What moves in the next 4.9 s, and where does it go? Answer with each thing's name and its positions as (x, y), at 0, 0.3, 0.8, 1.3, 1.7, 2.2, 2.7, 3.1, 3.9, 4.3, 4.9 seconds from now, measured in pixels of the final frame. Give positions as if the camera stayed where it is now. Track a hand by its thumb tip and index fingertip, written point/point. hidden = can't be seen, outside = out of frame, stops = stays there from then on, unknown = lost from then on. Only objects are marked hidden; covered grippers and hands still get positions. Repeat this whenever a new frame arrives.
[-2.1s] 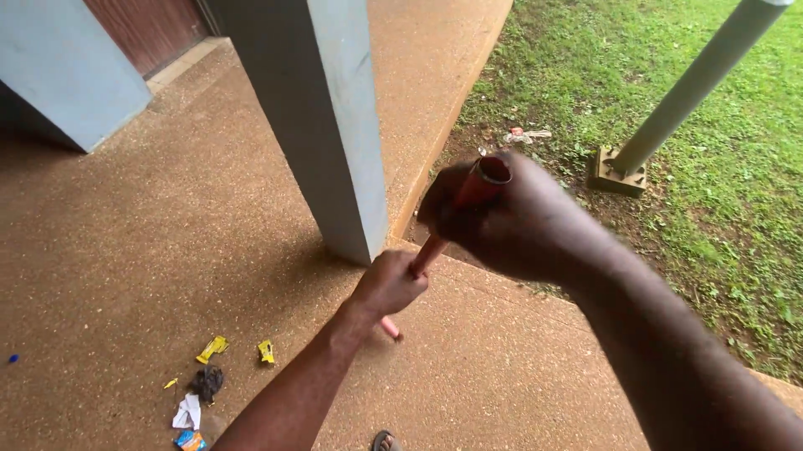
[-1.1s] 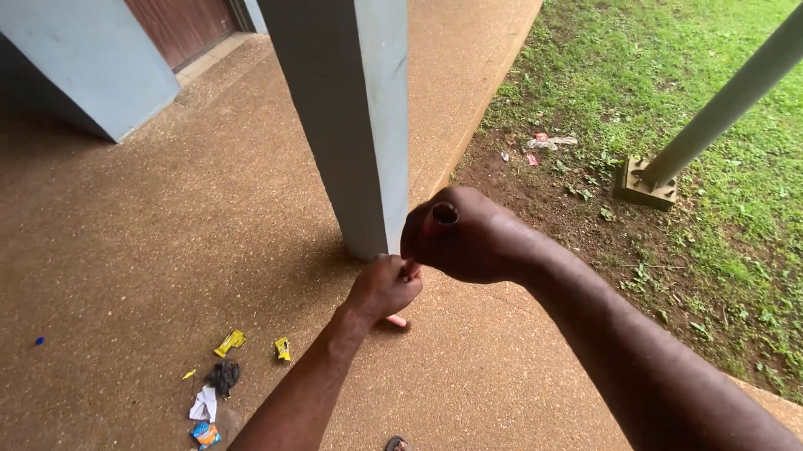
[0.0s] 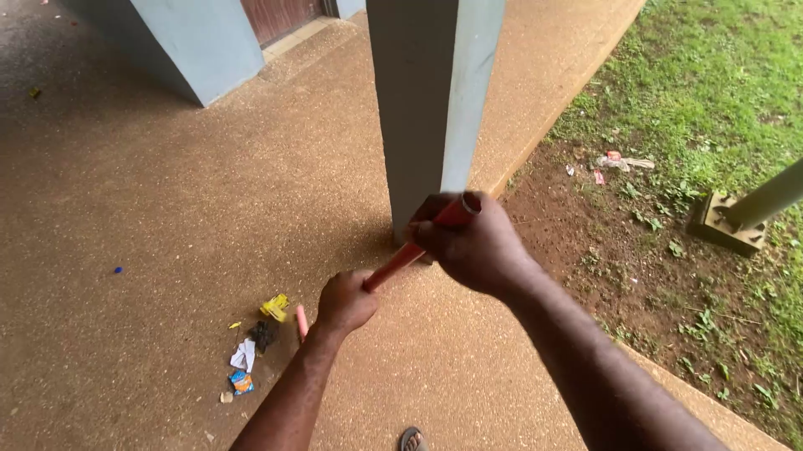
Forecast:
red-handled broom: (380, 276) (416, 281) (329, 326) (313, 285) (286, 219) (297, 222) (313, 175) (229, 178) (219, 160) (141, 148) (142, 127)
crumpled yellow wrapper: (279, 312) (254, 300) stops
left hand: (370, 294)/(373, 297) (435, 312)/(432, 309) (400, 350)/(395, 318) (337, 280)/(338, 288) (392, 237)/(387, 235) (319, 235)/(316, 241) (341, 189)/(336, 192) (286, 182)/(280, 183) (274, 181)/(267, 167) (195, 171)/(191, 175) (177, 182)/(168, 185)
right hand: (412, 228)/(412, 232) (374, 232)/(370, 221) (304, 338)/(323, 349) (269, 247)/(273, 243) (264, 211)/(278, 219) (263, 174)/(263, 182) (237, 104)/(254, 108) (194, 147)/(196, 146) (139, 107)/(144, 106) (89, 90)/(89, 95) (54, 20)/(70, 25)

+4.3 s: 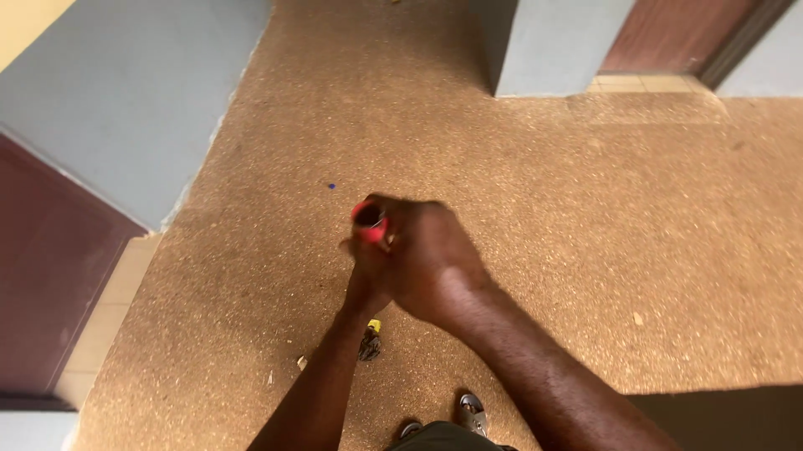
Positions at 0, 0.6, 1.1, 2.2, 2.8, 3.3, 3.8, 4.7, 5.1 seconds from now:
red-handled broom: (371, 244) (390, 228) (379, 250) (378, 235) (342, 245) (320, 282) (323, 277) (328, 267) (307, 341)
crumpled yellow wrapper: (374, 326) (374, 326) (374, 326) (347, 259) (334, 216) (321, 177) stops
crumpled black plastic: (369, 345) hidden hidden hidden (344, 231) (334, 229) (322, 225) stops
crumpled white paper: (322, 339) (322, 339) (322, 339) (325, 290) hidden hidden (327, 189) (314, 185) (314, 185)
blue and orange wrapper: (305, 356) (305, 356) (305, 356) (320, 325) (318, 338) (321, 272) (324, 211) (314, 205) (314, 205)
small beige scrap: (302, 362) (302, 362) (302, 362) (302, 362) hidden hidden (312, 187) (298, 182) (298, 182)
left hand: (407, 256)/(402, 249) (379, 273)/(369, 268) (386, 277)/(379, 288) (386, 263)/(381, 261) (340, 284)/(333, 280) (340, 296)/(335, 290) (325, 306)/(323, 306) (340, 291)/(335, 288) (321, 370)/(318, 370)
right hand: (356, 236)/(353, 232) (400, 94)/(413, 101) (384, 188)/(380, 183) (371, 181)/(368, 176) (359, 146)/(369, 144) (302, 258)/(301, 259) (332, 200)/(339, 201) (337, 206)/(338, 208) (298, 282)/(290, 281)

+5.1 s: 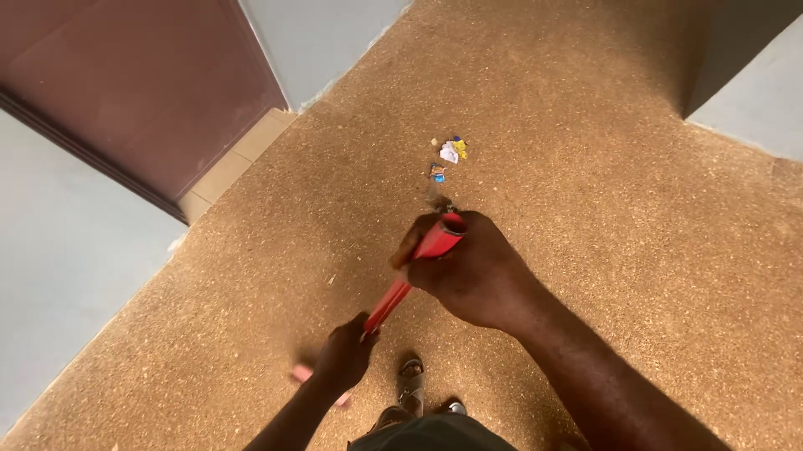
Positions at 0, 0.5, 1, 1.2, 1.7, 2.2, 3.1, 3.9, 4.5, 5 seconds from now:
red-handled broom: (383, 309) (439, 223) (357, 309) (395, 278) (415, 229) (374, 253) (396, 253) (476, 208) (514, 178) (545, 190)
long yellow wrapper: (474, 240) (474, 240) (474, 240) (474, 240) (474, 240) (474, 240) (474, 240) (474, 240) (493, 139) (523, 76)
crumpled yellow wrapper: (460, 148) (460, 148) (460, 148) (460, 148) (460, 148) (460, 148) (460, 148) (460, 148) (471, 139) (502, 69)
crumpled black plastic: (443, 204) (443, 204) (443, 204) (443, 204) (443, 204) (443, 204) (443, 204) (443, 204) (473, 162) (498, 110)
small yellow scrap: (450, 220) (450, 220) (450, 220) (450, 220) (450, 220) (450, 220) (450, 220) (450, 220) (467, 151) (479, 99)
left hand: (377, 333)/(374, 329) (435, 233)/(433, 223) (349, 325)/(344, 320) (395, 286)/(395, 282) (399, 250)/(395, 245) (375, 265)/(378, 253) (392, 282)/(390, 263) (465, 249)/(461, 243) (499, 187)/(497, 179) (518, 240)/(510, 233)
right hand: (410, 265)/(402, 259) (462, 213)/(458, 210) (383, 273)/(384, 268) (408, 268)/(407, 260) (456, 190)/(457, 196) (380, 222)/(374, 224) (401, 190)/(404, 190) (523, 94)/(540, 89) (527, 161)/(523, 160) (632, 67)/(646, 61)

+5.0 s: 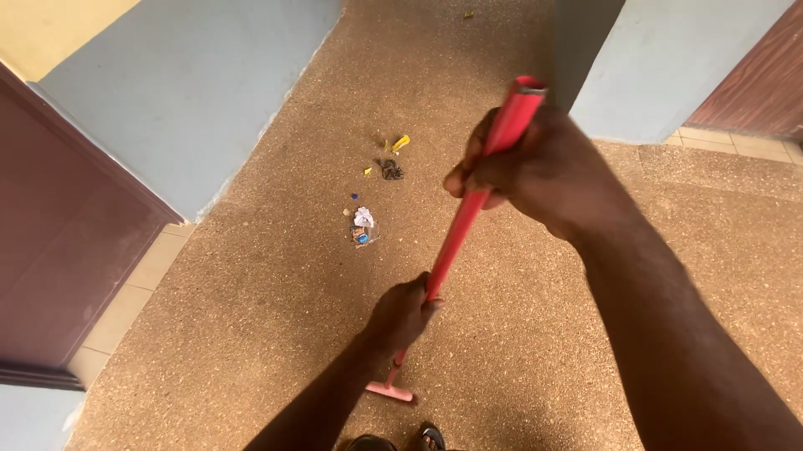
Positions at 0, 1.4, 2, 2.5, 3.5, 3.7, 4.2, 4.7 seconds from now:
red-handled broom: (442, 266) (365, 217) (341, 186) (363, 176) (304, 202) (308, 154) (233, 172) (261, 178)
long yellow wrapper: (400, 144) (404, 127) stops
crumpled yellow wrapper: (380, 142) (392, 129) stops
crumpled white paper: (364, 218) (364, 218) (369, 189) stops
blue and orange wrapper: (361, 236) (361, 236) (372, 187) (367, 180) stops
small yellow scrap: (368, 172) (373, 156) stops
left hand: (440, 301)/(431, 296) (378, 240)/(373, 236) (342, 219)/(341, 216) (370, 199)/(368, 197) (302, 237)/(301, 240) (323, 184)/(323, 182) (240, 208)/(238, 208) (276, 214)/(273, 211)
right hand: (465, 172)/(474, 166) (353, 177)/(349, 176) (360, 117)/(359, 121) (366, 150)/(362, 153) (304, 152)/(303, 152) (287, 105)/(289, 108) (239, 112)/(238, 112) (243, 126)/(244, 128)

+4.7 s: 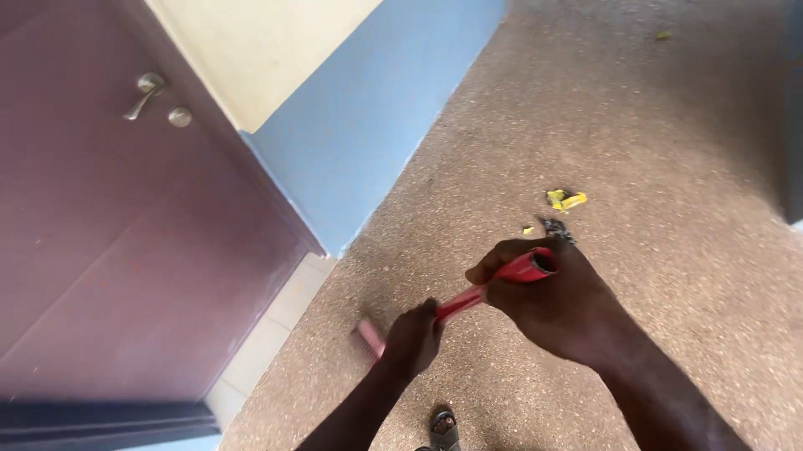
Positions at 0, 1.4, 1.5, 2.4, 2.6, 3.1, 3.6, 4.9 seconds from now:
red-handled broom: (454, 306) (555, 287) (548, 276) (471, 275) (448, 270) (362, 287) (416, 247) (412, 278)
left hand: (441, 320)/(437, 314) (543, 283)/(546, 271) (528, 280)/(528, 272) (478, 288)/(481, 264) (453, 289)/(452, 275) (359, 302)/(357, 288) (417, 261)/(410, 256) (402, 283)/(397, 274)
right hand: (488, 289)/(484, 285) (589, 300)/(587, 298) (603, 274)/(595, 268) (467, 256)/(475, 256) (451, 251)/(458, 244) (389, 249)/(388, 247) (453, 213)/(456, 214) (475, 262)/(467, 254)

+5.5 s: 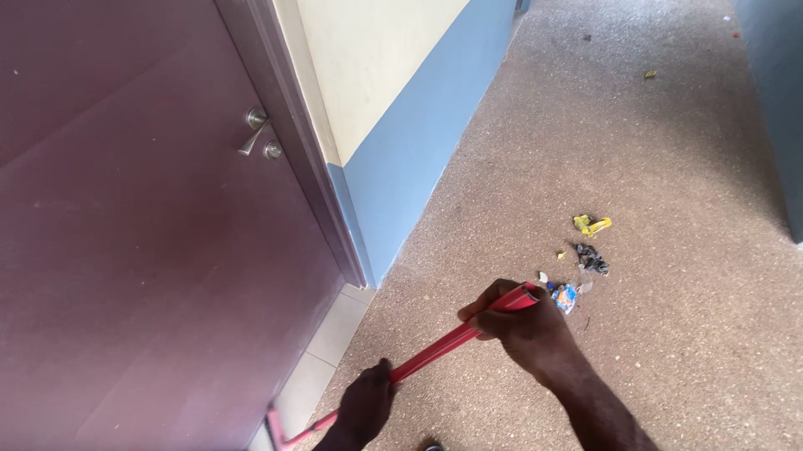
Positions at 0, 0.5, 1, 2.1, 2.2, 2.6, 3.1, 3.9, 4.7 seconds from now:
red-handled broom: (414, 365) (482, 323) (448, 381) (516, 328) (534, 327) (641, 328) (733, 347) outside (742, 273)
crumpled white paper: (565, 303) (565, 303) (565, 303) (565, 303) (565, 303) (565, 303) (565, 303) (604, 290) hidden
blue and orange wrapper: (566, 294) (566, 294) (566, 294) (566, 294) (566, 294) (566, 294) (566, 294) (611, 284) hidden
left hand: (394, 382)/(386, 371) (466, 337)/(455, 328) (429, 398)/(421, 390) (488, 337)/(486, 318) (503, 332)/(504, 314) (601, 326)/(595, 320) (675, 387)/(666, 374) (758, 327)/(753, 318) (681, 303)/(689, 303)
right hand: (470, 320)/(465, 317) (574, 285)/(575, 286) (511, 345)/(506, 339) (590, 318)/(588, 316) (604, 327)/(601, 325) (758, 355)/(748, 334) outside outside outside

